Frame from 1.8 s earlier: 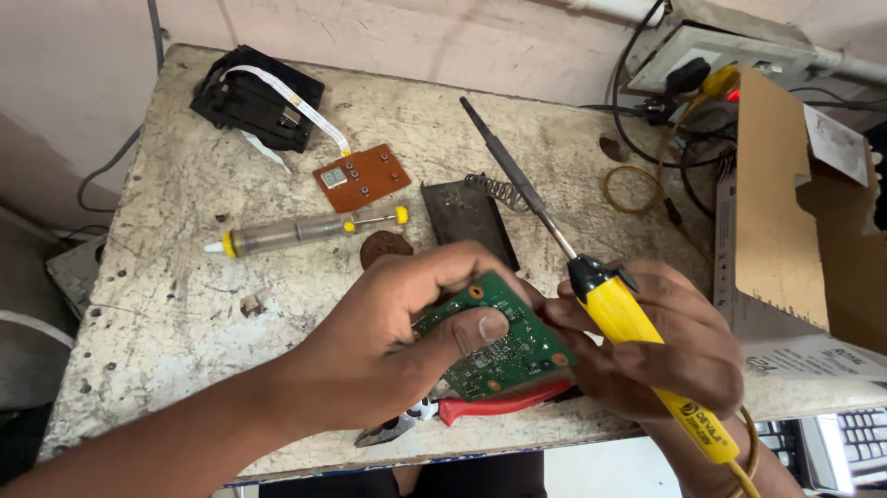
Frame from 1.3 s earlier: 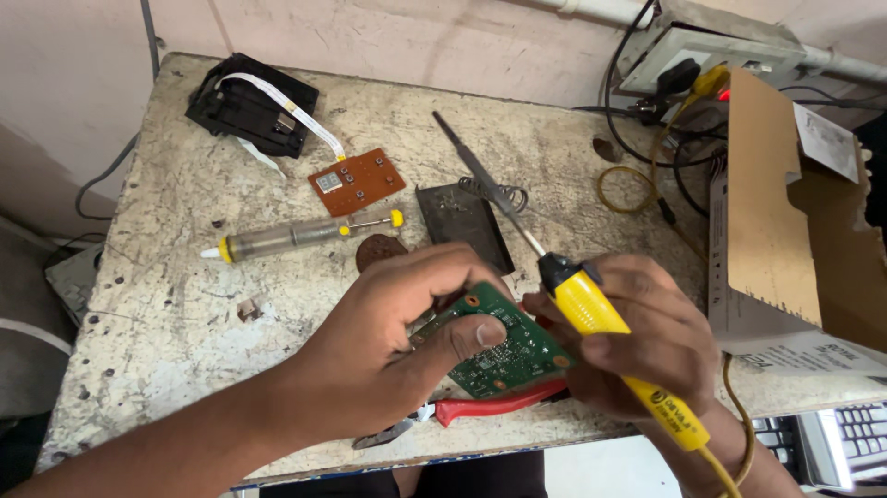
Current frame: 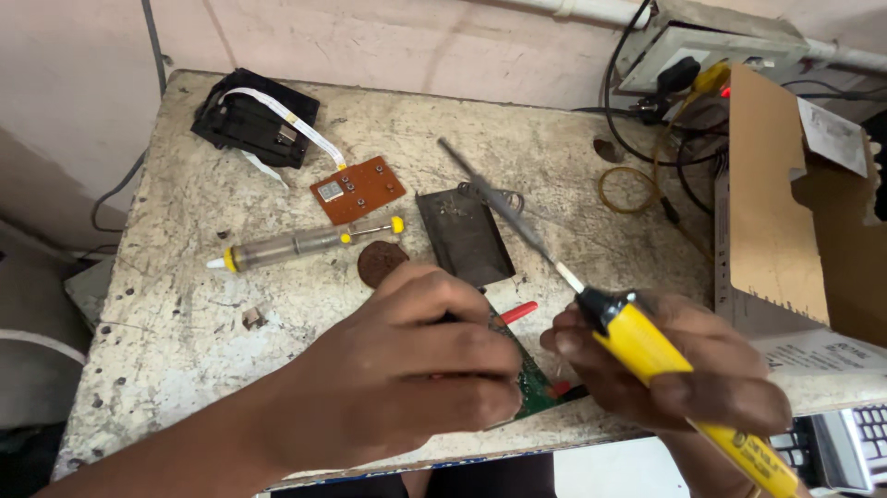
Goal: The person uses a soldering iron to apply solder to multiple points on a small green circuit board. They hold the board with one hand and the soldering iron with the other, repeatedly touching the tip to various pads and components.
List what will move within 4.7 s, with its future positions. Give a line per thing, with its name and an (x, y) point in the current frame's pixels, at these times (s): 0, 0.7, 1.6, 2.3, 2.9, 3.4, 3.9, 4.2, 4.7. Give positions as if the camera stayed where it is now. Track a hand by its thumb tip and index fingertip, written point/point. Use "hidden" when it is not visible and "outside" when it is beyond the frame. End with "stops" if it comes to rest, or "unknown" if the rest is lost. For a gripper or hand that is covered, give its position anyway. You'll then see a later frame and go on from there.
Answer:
small green circuit board: (510, 365) (501, 350) (495, 352) (494, 361) (492, 359) (487, 349) (409, 260) (382, 237) (379, 245)
yellow-handled soldering iron: (599, 307) (594, 390) (590, 391) (569, 328) (563, 320) (566, 308) (829, 269) (699, 376) (650, 382)
left hand: (475, 422)/(502, 407) (500, 473)/(511, 427) (492, 488)/(509, 426) (505, 382)/(496, 366) (497, 374)/(488, 358) (486, 361)/(482, 351) (435, 256)/(426, 248) (409, 228)/(394, 223) (408, 242)/(389, 229)
right hand: (567, 353)/(670, 353) (618, 429)/(578, 387) (616, 459)/(574, 395) (579, 400)/(586, 365) (536, 357)/(595, 378) (548, 356)/(591, 360) (797, 313)/(745, 282) (756, 406)/(734, 353) (656, 422)/(695, 369)

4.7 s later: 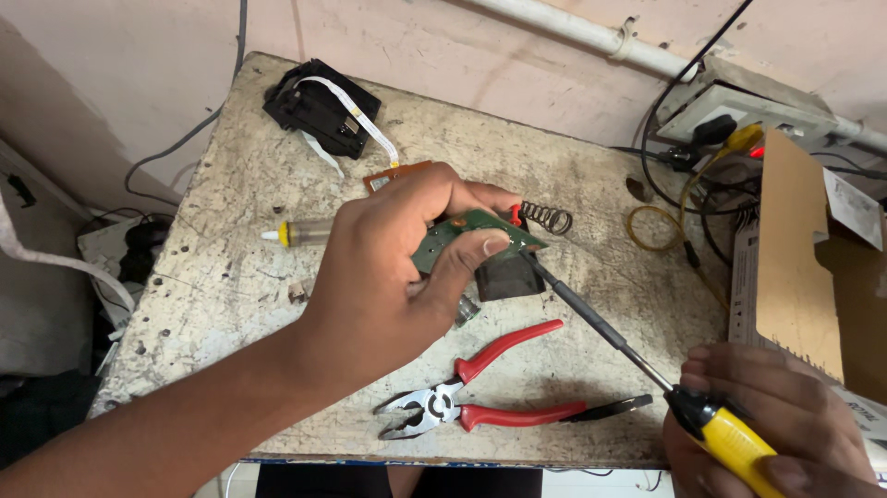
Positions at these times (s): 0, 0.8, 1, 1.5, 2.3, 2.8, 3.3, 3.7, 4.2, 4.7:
yellow-handled soldering iron: (689, 407) (629, 413) (614, 418) (585, 425) (589, 426) (590, 425) (582, 426) (578, 418) (578, 417) (587, 419)
left hand: (501, 242)/(484, 228) (495, 233)/(481, 230) (496, 235)/(473, 232) (495, 234)/(474, 231) (496, 234)/(479, 229) (494, 230)/(478, 223) (491, 234)/(471, 228) (486, 229)/(471, 220) (480, 232)/(468, 225) (479, 234)/(466, 227)
right hand: (691, 446)/(736, 399) (614, 442)/(663, 406) (600, 443)/(641, 403) (564, 447)/(609, 416) (570, 451)/(614, 417) (572, 452)/(616, 415) (564, 454)/(606, 415) (567, 459)/(605, 414) (569, 458)/(607, 416) (575, 454)/(615, 411)

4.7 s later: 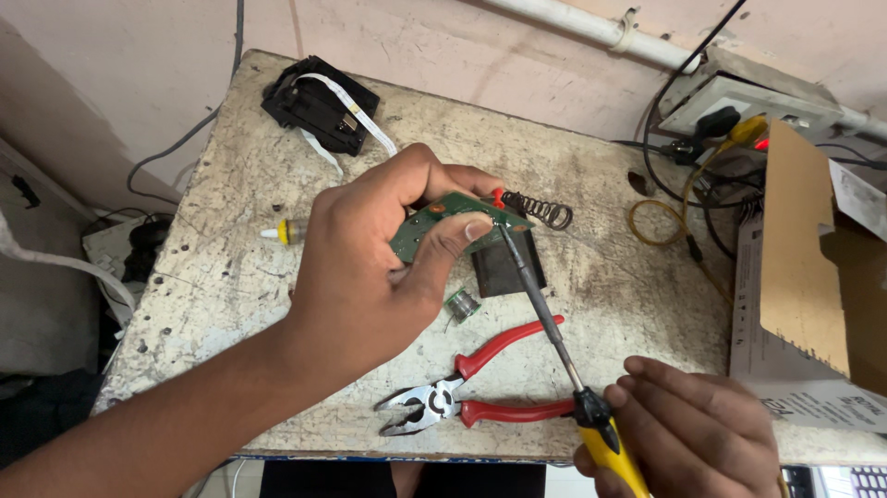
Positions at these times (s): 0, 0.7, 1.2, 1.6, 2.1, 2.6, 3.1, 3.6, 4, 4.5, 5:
small green circuit board: (459, 227) (461, 225) (463, 224) (464, 224) (460, 225) (458, 218) (472, 229) (480, 253) (479, 254) (473, 257) (470, 256)
yellow-handled soldering iron: (590, 408) (617, 399) (628, 395) (635, 393) (637, 389) (646, 375) (702, 331) (714, 259) (704, 260) (688, 251) (686, 256)
left hand: (478, 223)/(466, 215) (488, 222)/(473, 213) (487, 221)/(473, 211) (490, 221)/(476, 211) (485, 221)/(472, 212) (483, 212)/(465, 212) (494, 226)/(480, 223) (509, 252)/(495, 240) (501, 257)/(479, 246) (495, 259)/(475, 242) (492, 256)/(472, 245)
right hand: (579, 443)/(619, 399) (610, 441)/(644, 397) (609, 440)/(638, 444) (620, 431)/(657, 431) (616, 421)/(663, 441) (650, 420)/(691, 425) (766, 373)/(795, 341) (802, 288)/(793, 268) (793, 270)/(775, 259) (773, 251)/(752, 250) (764, 255)/(736, 263)

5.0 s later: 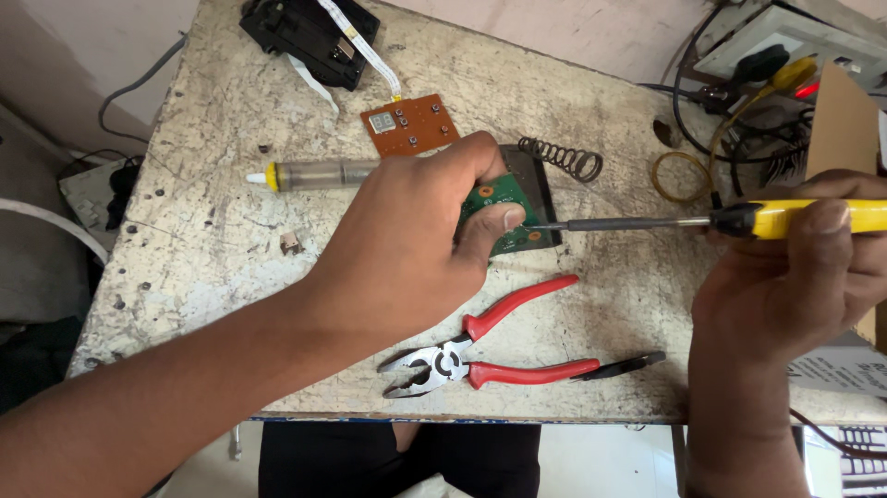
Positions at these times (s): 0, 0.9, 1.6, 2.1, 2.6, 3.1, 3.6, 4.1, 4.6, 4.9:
yellow-handled soldering iron: (735, 220) (734, 209) (741, 213) (744, 212) (748, 218) (747, 219) (752, 221) (761, 220) (751, 225) (757, 227)
left hand: (518, 215)/(495, 202) (522, 213)/(499, 202) (522, 215)/(503, 201) stops
right hand: (834, 222)/(793, 230) (834, 208)/(792, 224) (830, 214)/(798, 233) (827, 215)/(809, 229) (820, 224)/(813, 235) (817, 229)/(825, 234) (809, 236)/(833, 241) (799, 238)/(833, 238) (791, 245)/(839, 241) (785, 250)/(843, 244)

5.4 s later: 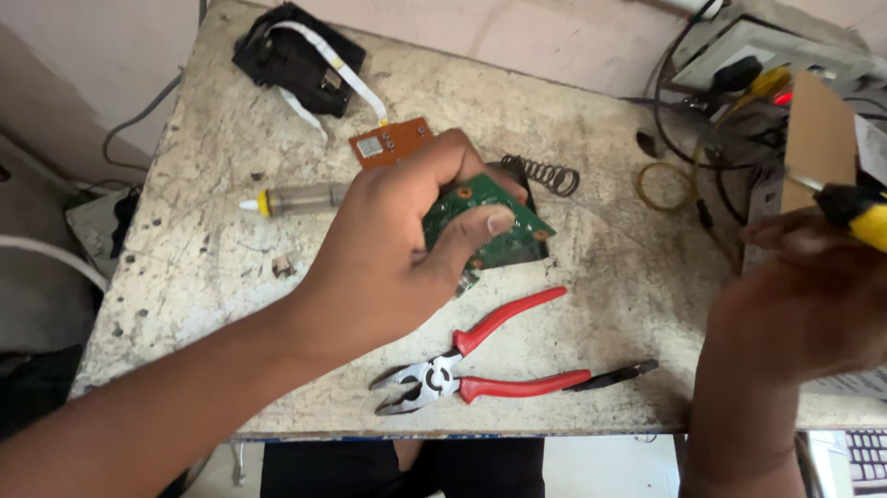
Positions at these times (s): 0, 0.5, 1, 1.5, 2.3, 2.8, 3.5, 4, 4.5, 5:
small green circuit board: (480, 223) (529, 294) (534, 313) (534, 318) (530, 321) (551, 338) (538, 328) (516, 339) (524, 336) (549, 347)
yellow-handled soldering iron: (840, 205) (717, 230) (688, 258) (681, 272) (683, 302) (703, 379) (718, 415) (732, 422) (707, 424) (733, 298)
left hand: (510, 223)/(501, 206) (553, 290)/(542, 275) (555, 316)/(552, 297) (554, 321)/(559, 298) (541, 323)/(551, 307) (546, 399)/(552, 391) (548, 373)/(559, 403) (496, 382)/(522, 397) (526, 375)/(541, 392) (556, 355)/(543, 346)
right hand: (774, 263)/(843, 255) (625, 309)/(704, 308) (585, 327)/(675, 327) (654, 358)/(604, 305) (608, 380)/(605, 319) (653, 451)/(592, 368) (621, 418)/(601, 376) (627, 418)/(610, 390) (626, 420)/(599, 378) (632, 409)/(670, 336)

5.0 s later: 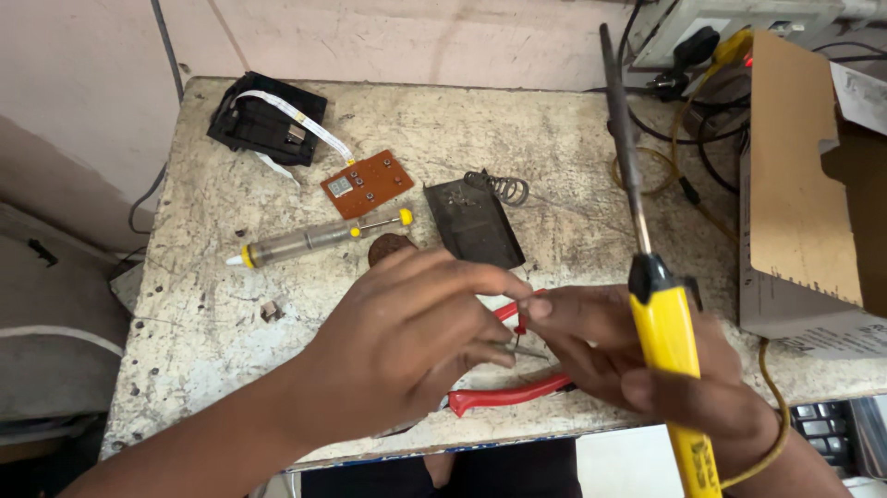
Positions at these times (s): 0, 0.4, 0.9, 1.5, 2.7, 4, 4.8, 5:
small green circuit board: (492, 347) (477, 322) (465, 312) (465, 310) (494, 358) (501, 354) (494, 337) (490, 335)
yellow-handled soldering iron: (651, 274) (609, 251) (582, 225) (561, 202) (698, 403) (693, 416) (628, 265) (628, 261)
left hand: (501, 354)/(484, 347) (479, 332)/(480, 322) (488, 309)/(465, 309) (479, 287)/(456, 293) (488, 417)/(484, 421) (504, 420)/(486, 424) (494, 348)/(491, 322) (488, 343)/(491, 318)
right hand: (578, 397)/(590, 321) (527, 327)/(584, 323) (526, 318)/(596, 288) (529, 299)/(592, 247) (598, 420)/(575, 399) (587, 422)/(567, 415) (656, 365)/(557, 310) (646, 359)/(584, 302)

